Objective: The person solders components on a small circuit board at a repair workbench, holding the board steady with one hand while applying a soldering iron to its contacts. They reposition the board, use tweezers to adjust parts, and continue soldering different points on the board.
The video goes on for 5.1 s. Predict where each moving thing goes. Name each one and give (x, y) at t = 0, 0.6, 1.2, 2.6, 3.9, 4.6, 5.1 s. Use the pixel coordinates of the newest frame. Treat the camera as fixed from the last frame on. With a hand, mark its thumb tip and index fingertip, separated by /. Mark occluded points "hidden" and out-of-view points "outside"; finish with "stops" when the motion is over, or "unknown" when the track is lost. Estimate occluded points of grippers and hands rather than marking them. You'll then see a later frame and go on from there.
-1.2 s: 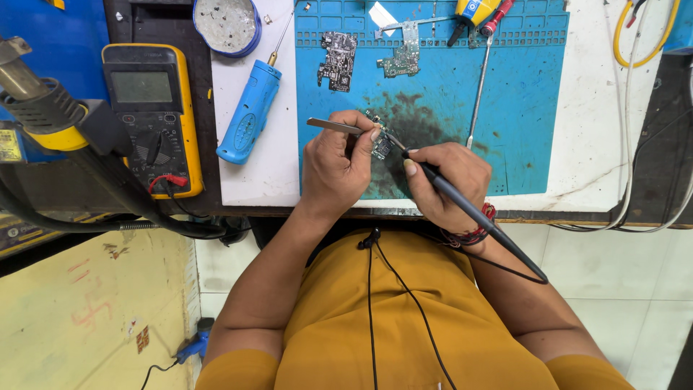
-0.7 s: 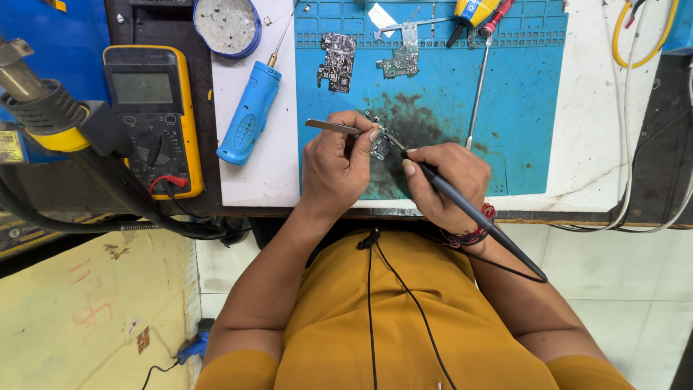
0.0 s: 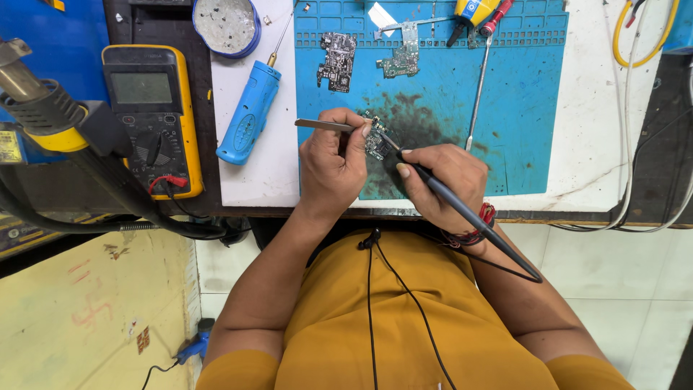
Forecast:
black soldering iron: (453, 199) (449, 198) (447, 198) (449, 201) (451, 204) (465, 186) (455, 189)
metal tweezers: (328, 126) (328, 126) (328, 125) (329, 127) (319, 133) (308, 116) (327, 117)
left hand: (366, 124)/(359, 120) (366, 125)/(359, 121) (365, 124)/(358, 120) (367, 126)/(360, 123) (336, 130)/(342, 121) (351, 116)/(348, 107) (361, 117)/(355, 112)
right hand: (401, 165)/(409, 156) (398, 166)/(407, 154) (397, 165)/(406, 154) (399, 170)/(408, 159) (406, 172)/(416, 158) (411, 161)/(421, 147) (406, 152)/(412, 150)

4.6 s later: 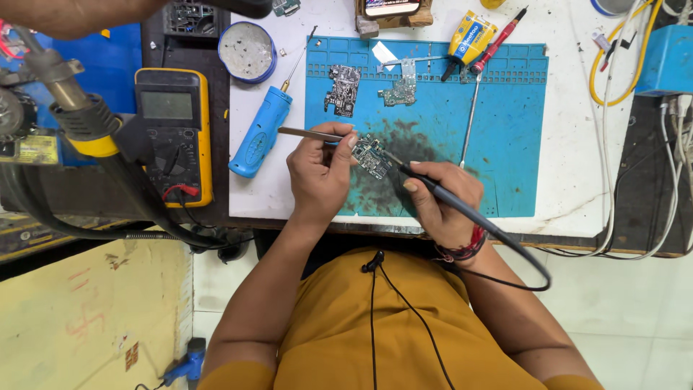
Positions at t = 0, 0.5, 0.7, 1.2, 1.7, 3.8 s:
metal tweezers: (314, 134) (331, 136) (330, 135) (330, 134) (330, 133) (308, 159)
small circuit board: (371, 157) (372, 154) (371, 153) (373, 153) (371, 151) (383, 176)
left hand: (353, 136)/(350, 128) (361, 137)/(357, 133) (362, 136)/(357, 132) (362, 136)/(358, 133) (362, 135)/(357, 132) (343, 162)/(339, 152)

